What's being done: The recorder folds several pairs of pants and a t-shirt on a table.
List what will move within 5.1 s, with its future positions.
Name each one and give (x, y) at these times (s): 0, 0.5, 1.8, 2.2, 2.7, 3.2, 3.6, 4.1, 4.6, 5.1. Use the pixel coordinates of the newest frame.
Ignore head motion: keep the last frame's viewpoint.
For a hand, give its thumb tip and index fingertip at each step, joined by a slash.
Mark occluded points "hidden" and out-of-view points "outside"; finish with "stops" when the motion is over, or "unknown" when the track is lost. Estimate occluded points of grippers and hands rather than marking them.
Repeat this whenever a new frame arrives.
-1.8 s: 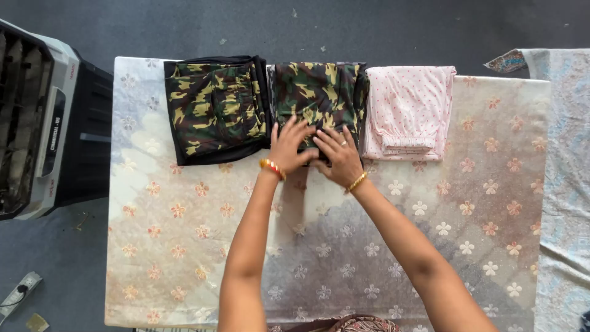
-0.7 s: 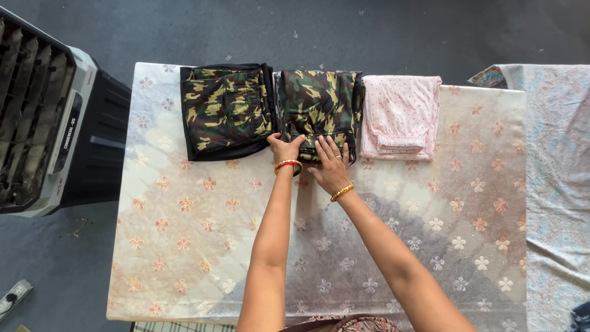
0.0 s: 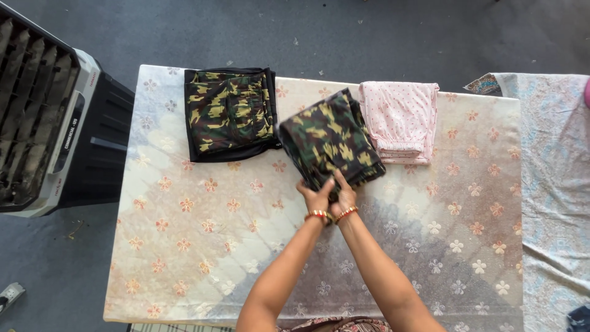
stack of folded green camouflage pants: (330, 140) (351, 183) (322, 111) stops
left hand: (332, 181)/(305, 178) (320, 160)/(302, 142) (310, 123)/(303, 95) (228, 122)/(215, 116) (199, 141)/(174, 141) (267, 137)/(243, 118) (290, 162)/(271, 137) (337, 232)/(320, 207) (359, 260)/(344, 235) (360, 276)/(349, 251)
right hand: (337, 171)/(334, 171) (357, 212)/(369, 201) (334, 120)/(349, 94) (323, 123)/(334, 100) (324, 122)/(335, 99) (328, 120)/(337, 97) (352, 160)/(338, 144) outside outside (542, 290)/(557, 284)

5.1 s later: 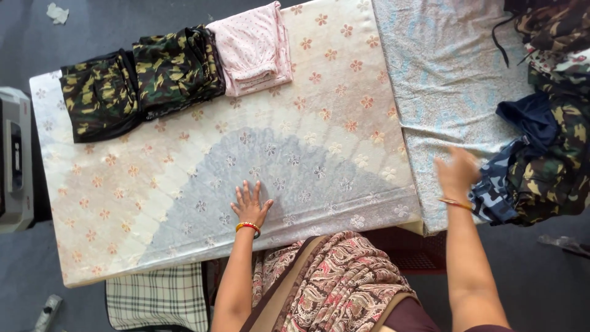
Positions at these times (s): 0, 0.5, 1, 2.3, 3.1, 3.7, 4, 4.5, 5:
blue camouflage pants: (496, 187) (507, 171) (411, 145) (293, 156) (260, 148) (263, 150) (264, 152) (282, 177) (265, 163)
loose green camouflage pants: (550, 171) (550, 171) (550, 171) (550, 171) (465, 149) (458, 147) stops
left hand: (273, 200)/(258, 180) (280, 200)/(267, 182) (284, 181)/(288, 173) (287, 168)/(288, 145) (91, 206)/(99, 200) (183, 174)/(182, 161) (243, 163)/(232, 145) (254, 162)/(242, 153) (209, 142)/(207, 142)
right hand: (434, 159)/(448, 148) (510, 164)/(513, 166) (351, 165)/(352, 166) (236, 223)/(235, 211) (412, 133)/(406, 127) (329, 130)/(334, 118) (284, 145)/(285, 129) (311, 152)/(322, 138) (315, 133)/(323, 117)

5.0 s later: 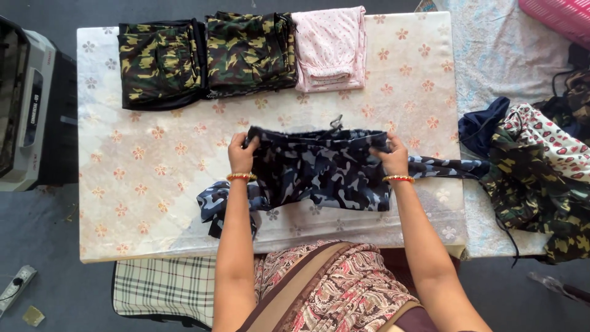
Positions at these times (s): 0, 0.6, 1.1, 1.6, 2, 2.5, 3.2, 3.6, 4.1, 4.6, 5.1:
blue camouflage pants: (319, 171) (313, 171) (318, 174) (317, 169) (307, 164) (299, 166) (384, 160) (330, 132) (265, 147) (263, 153) (253, 155)
left hand: (257, 136)/(254, 135) (270, 161)/(265, 161) (270, 176)/(270, 171) (265, 158)/(263, 154) (295, 163)/(288, 156) (284, 164)/(289, 160) (366, 189)/(387, 187) (211, 152)/(217, 151) (132, 191)/(127, 184) (150, 196)/(128, 192) (146, 200)/(119, 207)
right hand: (372, 148)/(382, 133) (354, 162)/(365, 160) (371, 179)/(371, 171) (369, 141)/(371, 136) (319, 157)/(327, 153) (305, 187)/(307, 168) (351, 162)/(371, 159) (466, 128)/(472, 134) (377, 175)/(373, 164) (402, 155)/(426, 152) (395, 157)/(409, 155)

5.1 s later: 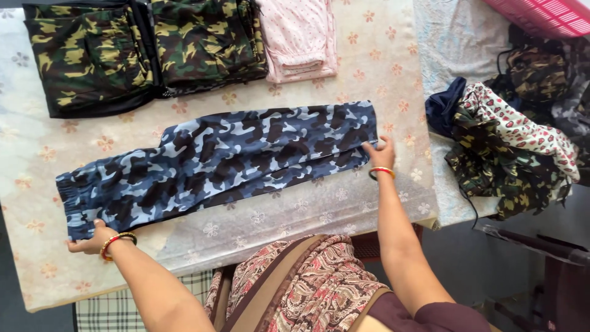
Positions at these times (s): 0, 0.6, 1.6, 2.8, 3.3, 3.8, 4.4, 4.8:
blue camouflage pants: (226, 160) (223, 163) (231, 155) (261, 149) stops
left hand: (99, 224)/(65, 239) (90, 221)/(85, 226) (85, 203)/(68, 212) (225, 186)/(221, 177) (253, 186)/(250, 185) (262, 154)/(257, 135) (273, 143)/(262, 121) (240, 142)/(223, 123)
right hand: (369, 142)/(381, 138) (374, 132)/(383, 131) (395, 119)/(398, 121) (365, 150)/(356, 142) (351, 154)/(347, 153) (275, 161)/(272, 137) (298, 149)/(302, 124) (378, 124)/(393, 108)

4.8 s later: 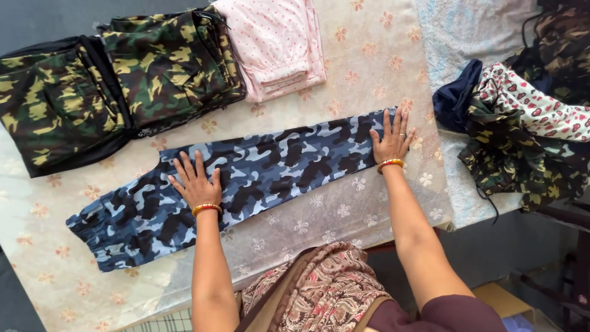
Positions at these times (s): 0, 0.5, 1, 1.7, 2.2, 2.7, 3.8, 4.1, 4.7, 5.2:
blue camouflage pants: (242, 179) (242, 179) (229, 170) (163, 201) (166, 198) (170, 195) (236, 173) (240, 170) stops
left hand: (218, 168)/(197, 150) (214, 174)/(192, 155) (136, 214)/(102, 205) (152, 201)/(166, 190) (186, 216)/(179, 200) (130, 215)/(122, 215) (185, 207)/(156, 190) (229, 193)/(221, 174) (220, 190)/(204, 169) (222, 192)/(205, 171)
right hand: (369, 129)/(386, 108) (366, 118)/(381, 98) (376, 123)/(396, 115) (215, 212)/(210, 199) (251, 190)/(248, 176) (248, 176)/(257, 152) (273, 172)/(280, 150) (237, 189)/(227, 167) (303, 136)/(316, 111) (300, 151)/(320, 126)

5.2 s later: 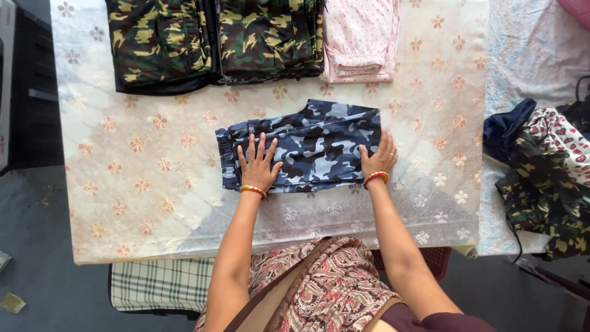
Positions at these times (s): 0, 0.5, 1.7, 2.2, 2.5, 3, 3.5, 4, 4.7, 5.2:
blue camouflage pants: (302, 149) (290, 150) (268, 154) (267, 148) (256, 154) (313, 153) (312, 153) (321, 151) (319, 151) (313, 150)
left hand: (282, 162)/(275, 138) (270, 152)/(270, 145) (243, 165)/(223, 159) (242, 159)/(239, 153) (233, 161)/(237, 149) (336, 200)/(325, 165) (287, 159)/(282, 144) (319, 168)/(318, 143) (295, 147)/(282, 129) (292, 151)/(287, 140)
right hand: (359, 147)/(386, 128) (325, 149)/(336, 130) (277, 203)/(270, 171) (303, 184)/(295, 177) (294, 189)/(291, 181) (351, 145)/(339, 147) (324, 161)/(348, 142) (333, 155)/(354, 136) (338, 159)/(365, 144) (334, 158)/(343, 143)

